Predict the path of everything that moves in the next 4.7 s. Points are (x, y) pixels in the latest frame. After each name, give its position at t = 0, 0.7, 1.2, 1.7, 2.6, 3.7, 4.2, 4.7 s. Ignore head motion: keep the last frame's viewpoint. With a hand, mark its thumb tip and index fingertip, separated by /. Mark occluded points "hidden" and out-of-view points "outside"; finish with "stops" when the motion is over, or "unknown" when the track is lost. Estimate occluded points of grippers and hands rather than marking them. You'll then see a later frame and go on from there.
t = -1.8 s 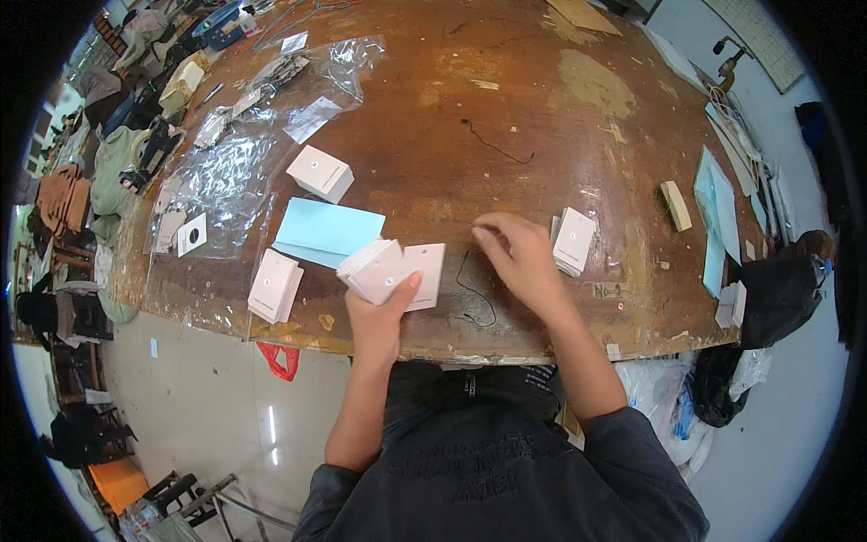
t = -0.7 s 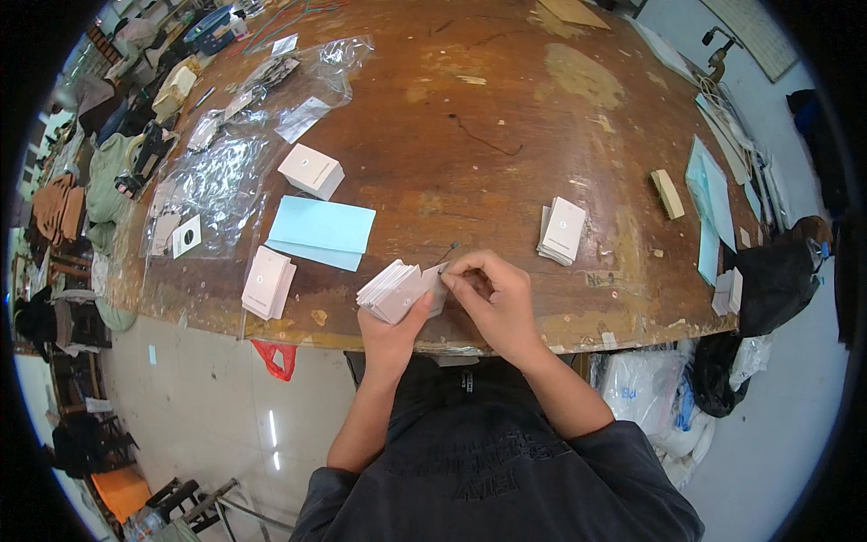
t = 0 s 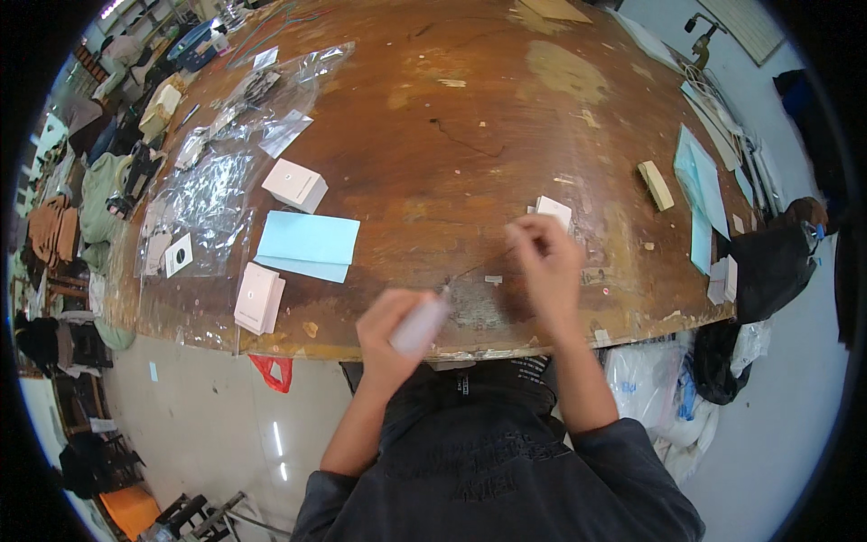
fanned stack of pale pink tags: (419, 327) (394, 288) (463, 294) (474, 297) (368, 314) (381, 305) (373, 312) (367, 317)
short stack of pale pink tags: (551, 214) (546, 240) (665, 264) (689, 274) stops
black tag string: (474, 267) (442, 255) stops
black tag string: (467, 142) (467, 142) (467, 142) (467, 142) (466, 133) (420, 286) hidden hidden
single pale pink tag: (452, 345) (414, 285) stops
single pale pink tag: hidden hidden hidden hidden hidden (401, 285) (388, 297) (383, 301)
left hand: (434, 314)/(426, 298) (423, 282)/(406, 268) (491, 303)/(479, 288) (491, 304)/(486, 284) (380, 316)/(367, 294) (399, 300)/(386, 281) (393, 305)/(374, 285) (385, 310)/(369, 288)
right hand: (509, 237)/(515, 230) (544, 256)/(549, 210) (669, 260)/(666, 249) (644, 240)/(646, 224) (496, 167)/(493, 163) (422, 295)/(421, 297) (404, 314)/(405, 314) (403, 314)/(404, 320)

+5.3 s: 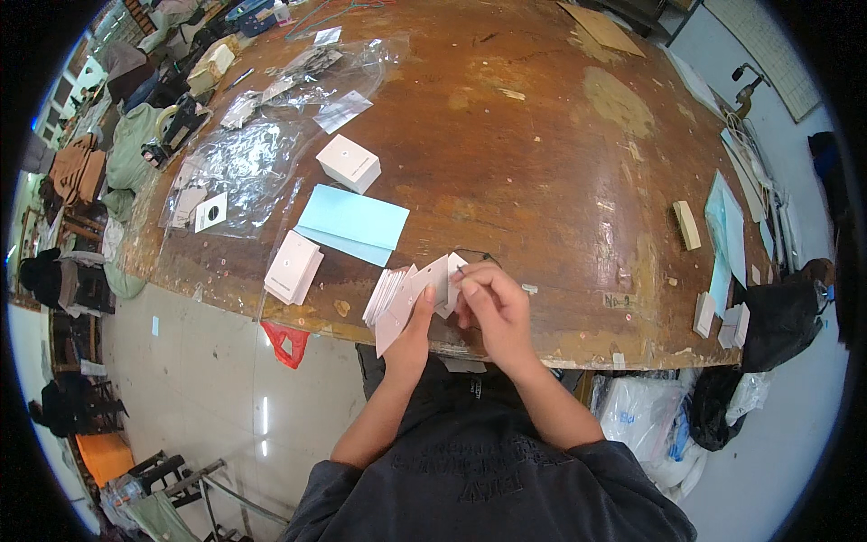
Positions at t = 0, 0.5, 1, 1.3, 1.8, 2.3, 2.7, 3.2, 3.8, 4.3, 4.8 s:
fanned stack of pale pink tags: (396, 299) (408, 311) (448, 349) (369, 271) (348, 300) (344, 301) (340, 302) (385, 301) stops
tall stack of pale pink tags: (348, 163) (348, 163) (348, 163) (348, 163) (345, 161) (355, 155) (551, 168) (673, 246) stops
small tan block: (687, 225) (687, 225) (687, 225) (687, 225) (687, 225) (687, 225) (687, 225) (687, 225) (694, 224) (711, 234) (727, 246)
long light blue sheets: (726, 236) (726, 236) (726, 236) (726, 236) (726, 236) (726, 236) (726, 236) (726, 236) (726, 236) (743, 227) (740, 224)
black tag string: (454, 279) (466, 277) (477, 275) hidden hidden hidden (478, 235) stops
single pale pink tag: (431, 285) (438, 328) (447, 376) (433, 284) stops
left hand: (427, 290)/(416, 276) (438, 296)/(431, 281) (454, 324)/(452, 304) (394, 269)/(390, 256) (365, 287)/(363, 281) (362, 288)/(364, 281) (360, 290)/(361, 276) (407, 288)/(411, 277) (398, 288)/(402, 278) (401, 288)/(391, 273) (404, 290)/(412, 286)
right hand: (461, 288)/(457, 294) (451, 290)/(452, 292) (493, 234)/(498, 255) (466, 196)/(476, 190) (361, 192)/(349, 144) (373, 187)/(357, 146) (548, 204)/(561, 161) (659, 265)/(684, 238) (693, 242)/(699, 226) (716, 218)/(722, 213) (613, 226)/(620, 208)

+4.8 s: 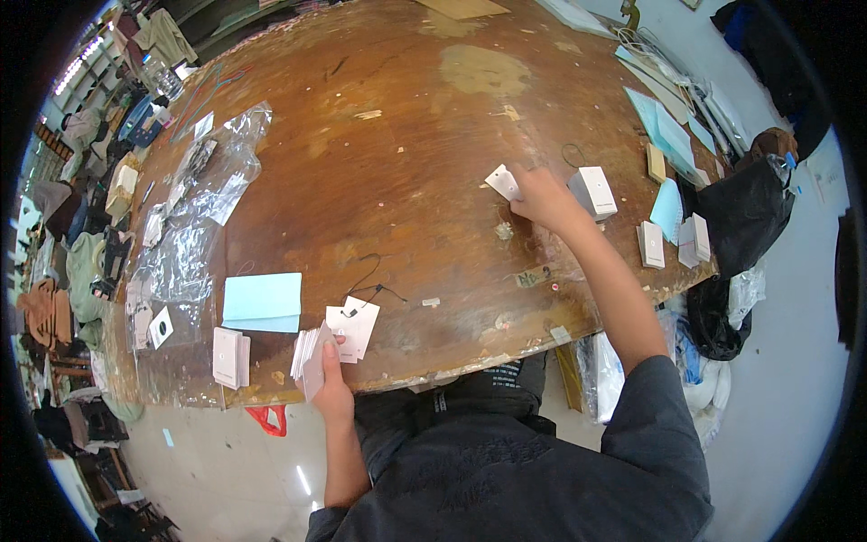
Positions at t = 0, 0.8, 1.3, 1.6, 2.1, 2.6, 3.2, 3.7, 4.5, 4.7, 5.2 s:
fanned stack of pale pink tags: (310, 359) (317, 360) (234, 424) (239, 399) (243, 404) (376, 330) (399, 350) (383, 333) (306, 477) (290, 484) (270, 471)
medium stack of pale pink tags: (230, 358) (230, 358) (230, 358) (238, 351) (238, 353) (485, 178) (616, 152) (620, 166) stops
single white tag: (504, 182) (590, 178) hidden hidden hidden hidden (595, 190) stops
red plastic bag: (267, 419) (267, 419) (267, 419) (267, 419) (267, 419) (267, 419) (267, 419) (267, 419) (267, 419) (267, 419) (271, 379)
left hand: (324, 344)/(332, 337) (332, 344)/(336, 334) (231, 410)/(216, 397) (230, 389)/(228, 374) (235, 393)/(230, 374) (392, 323)/(380, 289) (418, 344)/(419, 327) (400, 333)/(397, 308) (298, 466)/(288, 454) (281, 476)/(276, 466) (267, 466)/(263, 458)
right hand: (515, 199)/(516, 177) (563, 212)/(563, 183) (243, 355)/(245, 321) (240, 344)/(253, 322) (235, 351)/(244, 327) (498, 163)/(490, 149) (620, 136)/(615, 137) (613, 138)/(615, 115) (320, 489)/(280, 450) (296, 443)/(279, 423) (234, 341)/(241, 342)

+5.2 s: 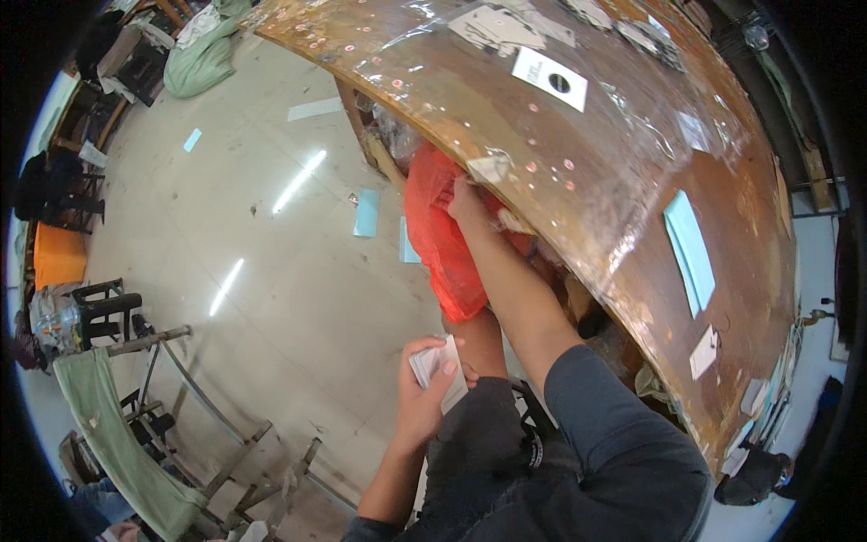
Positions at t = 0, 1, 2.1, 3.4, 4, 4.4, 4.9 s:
fanned stack of pale pink tags: (439, 369) (470, 427) (707, 374) (700, 381) (689, 395) (684, 390) (678, 396)
clear plastic bag of black strings: hidden (553, 351) (741, 338) (758, 332) (753, 345) stops
red plastic bag: (442, 230) (483, 287) stops
left hand: (451, 363)/(437, 340) (479, 416)/(466, 389) (713, 368)/(716, 347) (706, 375)/(710, 354) (700, 393)/(701, 358) (700, 380)/(695, 348) (690, 392)/(690, 355)
right hand: (451, 157)/(444, 163) (556, 421)/(568, 411) (731, 379)/(738, 381) (762, 350)/(765, 342) (699, 419)/(707, 408) (716, 401)/(729, 388) (728, 389)/(732, 385)

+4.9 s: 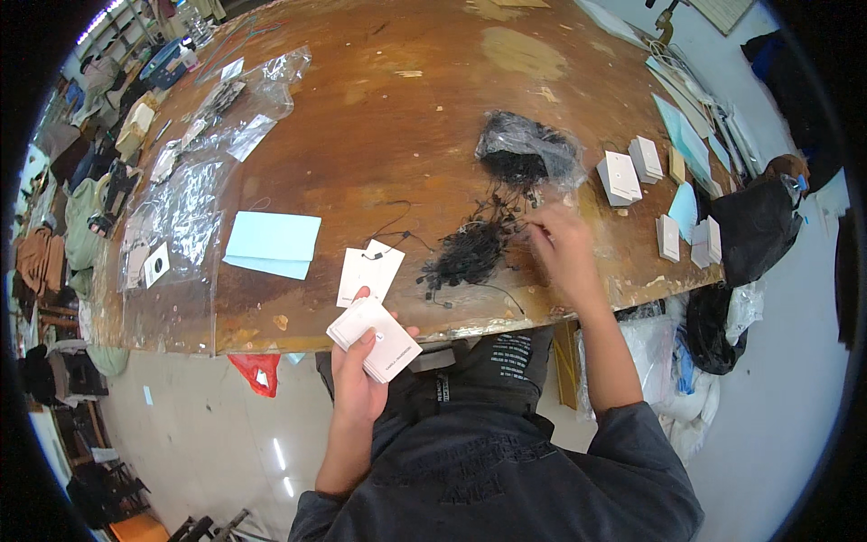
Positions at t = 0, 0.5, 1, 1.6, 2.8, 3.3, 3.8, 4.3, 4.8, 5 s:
fanned stack of pale pink tags: (374, 339) (379, 332) (391, 325) (407, 323) (355, 315) (353, 307) (365, 294) (295, 279) (353, 285) (359, 281)
single pale pink tag: hidden hidden hidden hidden hidden (369, 279) (382, 320) (359, 247) stops
black tag string: hidden (549, 204) (558, 178) (575, 127) (437, 220) (379, 274) (391, 274) (369, 219) stops
left hand: (368, 330)/(366, 290) (376, 325)/(377, 285) (391, 318)/(400, 278) (410, 319)/(417, 279) (363, 305)/(355, 277) (377, 298)/(363, 281) (382, 308)/(383, 289) (296, 265)/(295, 246) (364, 273)/(363, 253) (372, 275)/(367, 254)
right hand: (528, 231)/(526, 222) (572, 199)/(571, 200) (595, 197)/(596, 213) (602, 134)/(594, 148) (447, 203)/(437, 197) (386, 281)/(389, 275) (394, 286)/(394, 288) (471, 184)/(476, 183) (412, 264)/(411, 256) (394, 277)/(395, 269)

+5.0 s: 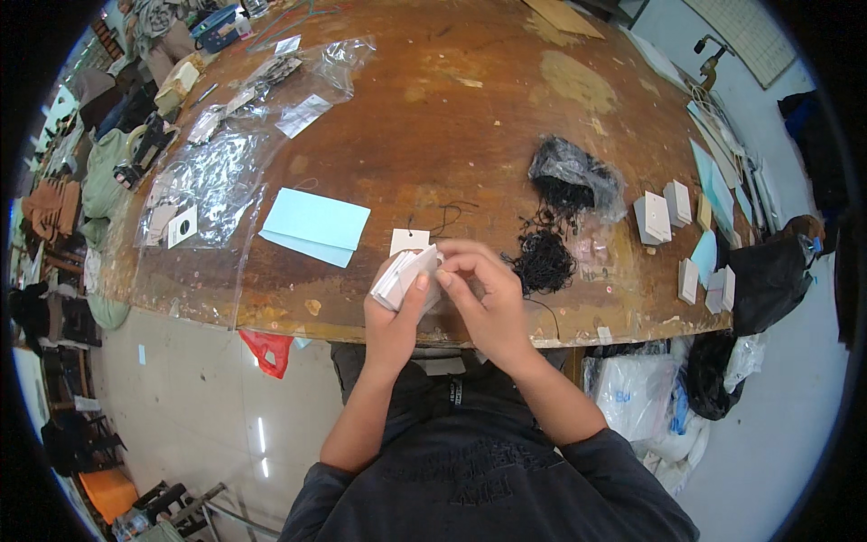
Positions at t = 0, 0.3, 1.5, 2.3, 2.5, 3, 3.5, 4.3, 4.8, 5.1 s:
fanned stack of pale pink tags: (404, 278) (404, 278) (426, 330) (412, 304) (445, 300) (438, 291) (451, 315) (422, 290) (419, 290) (413, 294)
single pale pink tag: (425, 267) (420, 268) (434, 352) (392, 264) stops
left hand: (419, 274)/(414, 253) (420, 275)/(406, 251) (425, 316)/(431, 301) (408, 286)/(421, 263) (440, 281)/(457, 262) (431, 278)/(437, 243) (443, 308)/(470, 272) (443, 281)/(438, 263) (437, 283)/(426, 259) (430, 282)/(421, 261)
right hand: (442, 280)/(444, 272) (436, 284)/(437, 279) (442, 267)/(449, 277) (524, 225)/(526, 219) (471, 265)/(473, 249) (587, 207)/(577, 187) (486, 275)/(457, 238) (474, 281)/(480, 283) (448, 287)/(445, 281) (447, 286)/(448, 283)

